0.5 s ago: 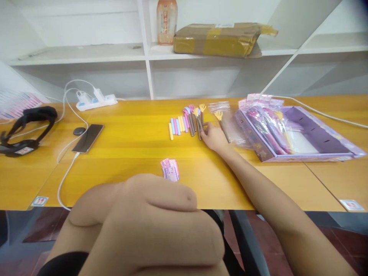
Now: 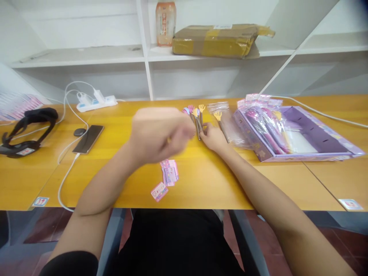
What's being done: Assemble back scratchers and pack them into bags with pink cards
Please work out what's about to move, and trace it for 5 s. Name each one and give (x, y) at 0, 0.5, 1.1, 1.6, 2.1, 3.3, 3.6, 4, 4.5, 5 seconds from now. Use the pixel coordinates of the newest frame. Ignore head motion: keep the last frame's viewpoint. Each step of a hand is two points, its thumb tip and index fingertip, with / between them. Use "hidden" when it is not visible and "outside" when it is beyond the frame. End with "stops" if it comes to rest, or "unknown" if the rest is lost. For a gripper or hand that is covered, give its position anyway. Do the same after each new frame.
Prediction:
metal rod with yellow claw: (198, 126) (197, 124) (209, 135) (208, 138) (207, 141) (204, 149) (199, 145) (198, 146) (196, 150) (196, 145)
yellow handle grip: (167, 131) (164, 131) (170, 142) (169, 148) (170, 152) (175, 159) (173, 155) (174, 159) (176, 161) (177, 158)
right hand: (201, 130)/(203, 125) (201, 130)/(202, 123) (204, 123)/(195, 133) (212, 121)/(198, 138) (208, 125)/(196, 143) (198, 137)/(172, 138) (188, 150)/(174, 147) (211, 131)/(183, 136) (202, 138)/(177, 145) (203, 135)/(178, 135)

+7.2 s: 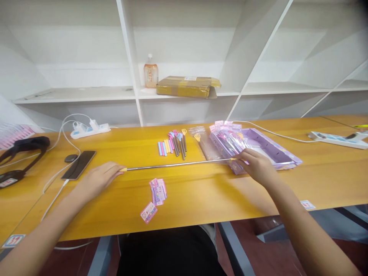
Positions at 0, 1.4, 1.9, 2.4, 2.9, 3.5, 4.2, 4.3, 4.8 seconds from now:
metal rod with yellow claw: (184, 164) (169, 162) (177, 163) (175, 165) (168, 172) (169, 172) (180, 154) stops
yellow handle grip: (122, 170) hidden (108, 173) (121, 172) hidden hidden (100, 162) (103, 165) (124, 164)
left hand: (122, 173)/(124, 170) (130, 170)/(127, 172) (112, 176)/(111, 172) (122, 174)/(124, 171) (154, 177)/(153, 175) (150, 177)/(153, 175) (98, 166)/(103, 163) (102, 167)/(105, 164) (127, 167)/(126, 166)
right hand: (235, 158)/(234, 159) (210, 156)/(207, 159) (239, 155)/(236, 156) (221, 159)/(219, 160) (173, 170)/(175, 171) (173, 172)/(176, 172) (250, 149)/(248, 149) (249, 151)/(247, 149) (224, 145)/(226, 146)

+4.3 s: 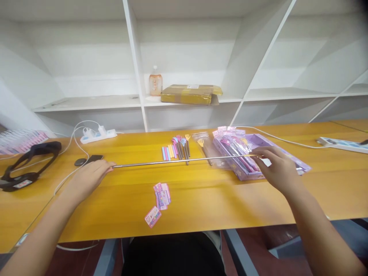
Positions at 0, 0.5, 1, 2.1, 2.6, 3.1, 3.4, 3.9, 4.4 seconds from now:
metal rod with yellow claw: (185, 160) (183, 159) (170, 161) (170, 169) (169, 163) (174, 157) (173, 157) (202, 150) (168, 164)
yellow handle grip: (111, 167) (130, 167) (155, 166) (154, 172) (153, 169) hidden hidden hidden hidden
clear plastic bag: hidden hidden hidden (211, 146) (214, 143) (156, 157) (145, 165) (141, 159) (128, 155)
left hand: (110, 170)/(112, 166) (133, 170)/(132, 169) (157, 166)/(157, 167) (158, 172)/(157, 174) (156, 169)/(156, 164) (171, 179)/(170, 171) (165, 172)/(165, 174) (154, 162)/(156, 166) (145, 155)/(145, 160)
right hand: (254, 156)/(251, 154) (228, 150)/(230, 151) (178, 157)/(179, 159) (212, 152)/(215, 150) (214, 149)/(213, 147) (171, 179)/(162, 168) (176, 166)/(175, 165) (191, 157)/(184, 157) (176, 167)/(175, 168)

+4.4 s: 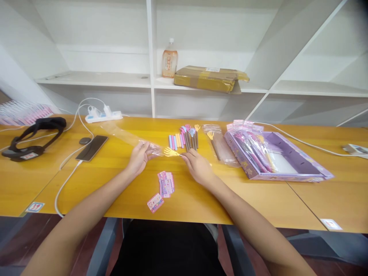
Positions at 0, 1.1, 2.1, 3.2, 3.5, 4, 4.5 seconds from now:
metal rod with yellow claw: (174, 153) (154, 142) (146, 138) (166, 135) (168, 135) (169, 163) (168, 188)
yellow handle grip: hidden (178, 149) (159, 155) (170, 160) (171, 161) (175, 198) (162, 232)
clear plastic bag: (133, 140) (128, 140) (154, 149) (167, 149) (168, 149) (170, 180) (165, 212)
left hand: (151, 141)/(150, 146) (143, 137)/(142, 138) (168, 157)/(169, 164) (173, 168)/(169, 176) (173, 168)/(167, 178) (166, 155)/(167, 158) (173, 170)/(175, 169)
right hand: (183, 157)/(180, 158) (189, 155)/(182, 149) (178, 170)/(171, 161) (173, 167)/(176, 176) (174, 167)/(173, 177) (185, 212)/(184, 214) (169, 187)/(165, 175)

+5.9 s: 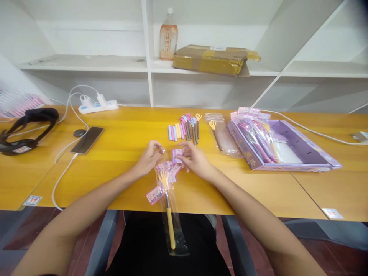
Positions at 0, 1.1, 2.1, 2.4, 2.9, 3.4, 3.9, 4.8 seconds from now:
metal rod with yellow claw: (166, 189) (173, 191) (173, 190) (173, 190) (172, 191) (172, 192) (172, 192) (232, 99)
clear plastic bag: (170, 209) (174, 202) (174, 203) (174, 204) (174, 205) (174, 205) (173, 206) (233, 101)
pink card: (178, 156) (173, 155) (173, 161) (173, 162) (171, 162) (170, 164) (171, 165) (235, 73)
left hand: (161, 154)/(160, 148) (174, 164)/(173, 154) (171, 157)/(171, 153) (171, 158)/(172, 154) (174, 167)/(174, 159) (175, 170)/(173, 166) (173, 167)/(174, 169) (159, 141)/(158, 140)
right hand: (177, 156)/(178, 147) (181, 154)/(176, 150) (179, 155)/(174, 149) (176, 156)/(175, 151) (178, 156)/(175, 150) (175, 163)/(172, 159) (174, 170)/(171, 161) (232, 123)/(236, 105)

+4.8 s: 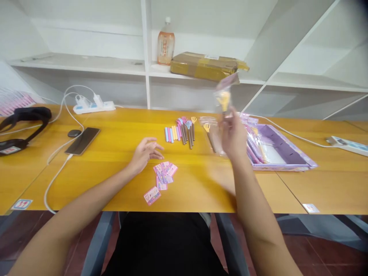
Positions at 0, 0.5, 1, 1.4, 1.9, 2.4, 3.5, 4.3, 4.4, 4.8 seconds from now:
metal rod with yellow claw: (225, 105) (238, 117) (253, 130) stops
clear plastic bag: (227, 107) (243, 125) (257, 140) stops
pink card: (228, 82) (239, 117) hidden hidden hidden hidden hidden hidden hidden hidden
metal rod with yellow claw: (210, 138) (210, 138) (212, 135) (188, 136) (173, 126) (172, 121) (203, 139) (203, 145) stops
yellow handle grip: hidden hidden hidden hidden hidden (176, 130) (162, 151) (163, 153) stops
left hand: (157, 143)/(156, 141) (158, 145)/(158, 146) (160, 155)/(161, 153) (161, 158)/(163, 158) (162, 164)/(165, 163) (164, 159)/(165, 156) (160, 154)/(165, 151) (160, 155)/(165, 153) stops
right hand: (225, 126)/(229, 111) (233, 131)/(231, 130) (212, 139)/(216, 136) (191, 141)/(188, 137) (177, 142)/(170, 120) (177, 139)/(172, 118) (193, 138)/(186, 139) (196, 139)/(188, 149) (196, 139)/(188, 150) (193, 139)/(183, 149)

